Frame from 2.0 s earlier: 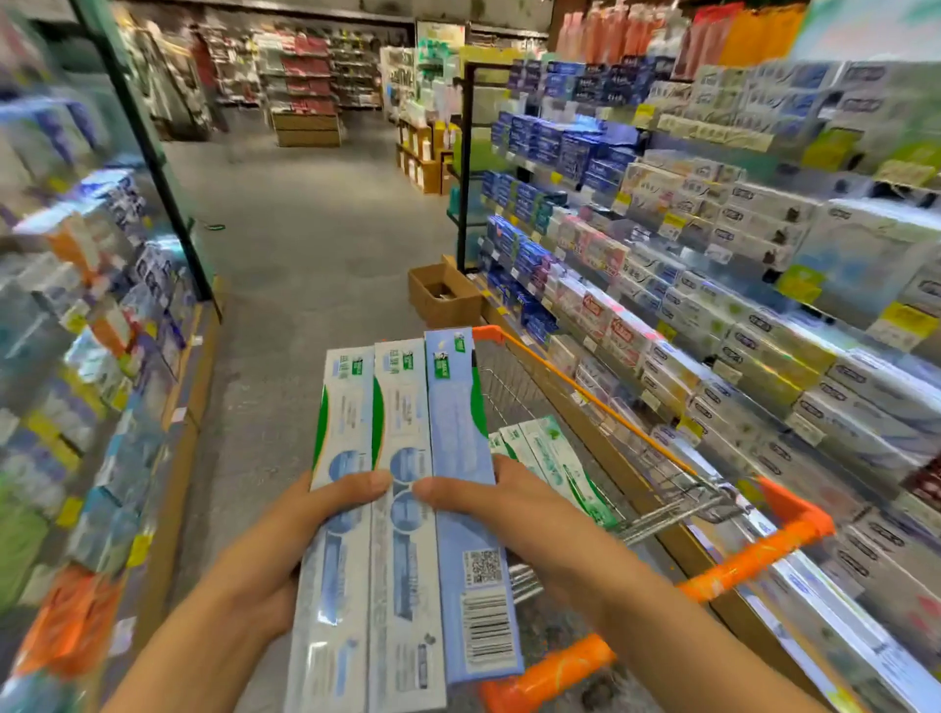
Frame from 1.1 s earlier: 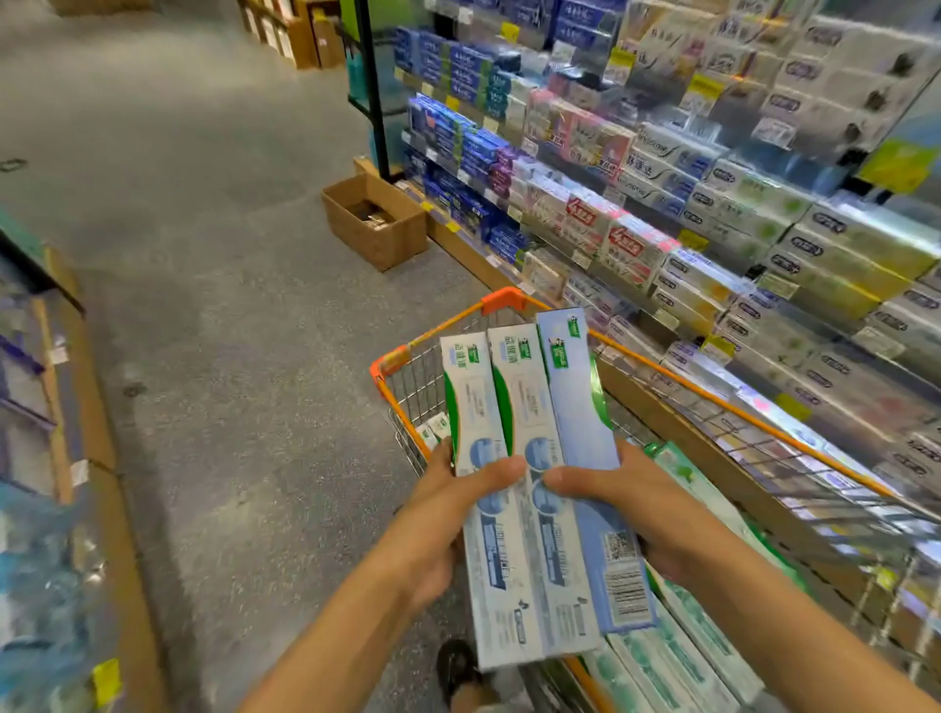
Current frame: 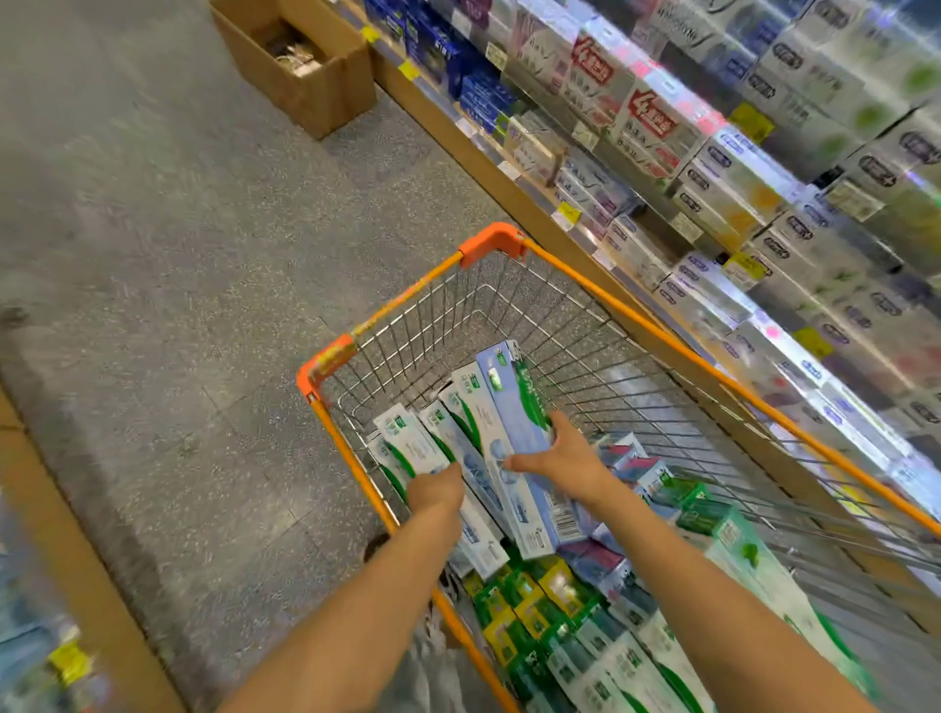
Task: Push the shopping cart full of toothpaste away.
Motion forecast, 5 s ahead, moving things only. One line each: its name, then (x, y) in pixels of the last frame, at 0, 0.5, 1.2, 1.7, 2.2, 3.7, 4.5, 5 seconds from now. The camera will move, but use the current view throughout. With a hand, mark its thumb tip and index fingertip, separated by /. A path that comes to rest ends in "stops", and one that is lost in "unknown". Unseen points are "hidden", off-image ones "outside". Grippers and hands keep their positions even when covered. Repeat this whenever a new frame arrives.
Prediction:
bunch of three white and blue toothpaste boxes: (488, 459) (467, 470) (451, 483) (448, 497) (398, 709) hidden hidden hidden
left hand: (451, 467)/(434, 478) (432, 488)/(400, 487) (453, 473)/(425, 461) (447, 465)/(434, 452) outside outside outside outside
right hand: (502, 457)/(543, 411) (477, 476)/(515, 422) (455, 487)/(484, 429) (459, 499)/(481, 427) (315, 686)/(303, 553) outside outside outside

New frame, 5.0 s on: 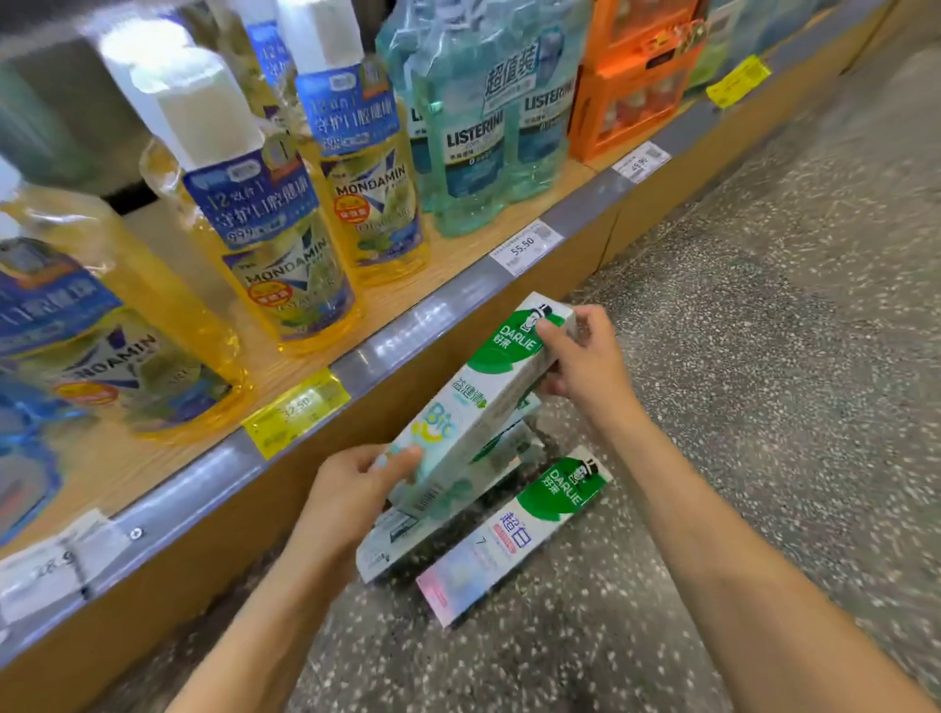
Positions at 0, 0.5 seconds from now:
green Darlie Bio toothpaste box: (473, 400) (361, 486)
left hand: (422, 446)/(428, 465) (403, 440)/(415, 425)
right hand: (533, 315)/(556, 322) (536, 373)/(518, 351)

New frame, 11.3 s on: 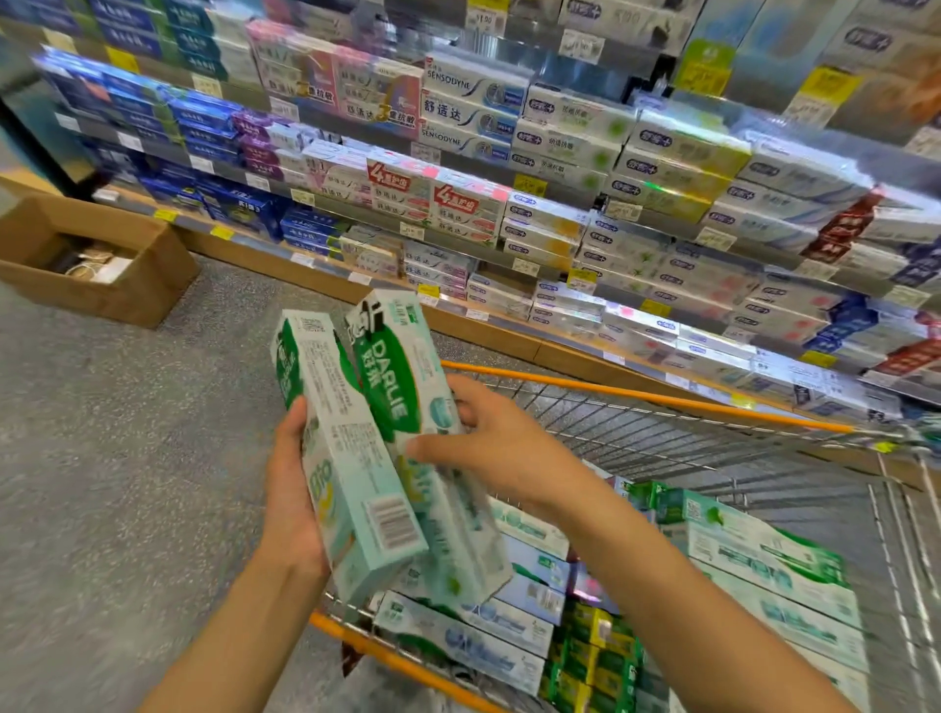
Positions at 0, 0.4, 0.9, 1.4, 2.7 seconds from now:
green Darlie Bio toothpaste box: (344, 453) (300, 431) (354, 435) (470, 437) (461, 607)
white and green Darlie toothpaste box: (429, 445) (470, 594) (467, 654) stops
left hand: (314, 398)/(371, 380) (270, 373)/(316, 374) (338, 390)/(366, 377) (483, 426)/(492, 392) (426, 577)/(429, 562)
right hand: (405, 452)/(408, 394) (465, 615)/(458, 547) (456, 555)/(462, 520) (472, 439)/(479, 399) (497, 613)/(483, 583)

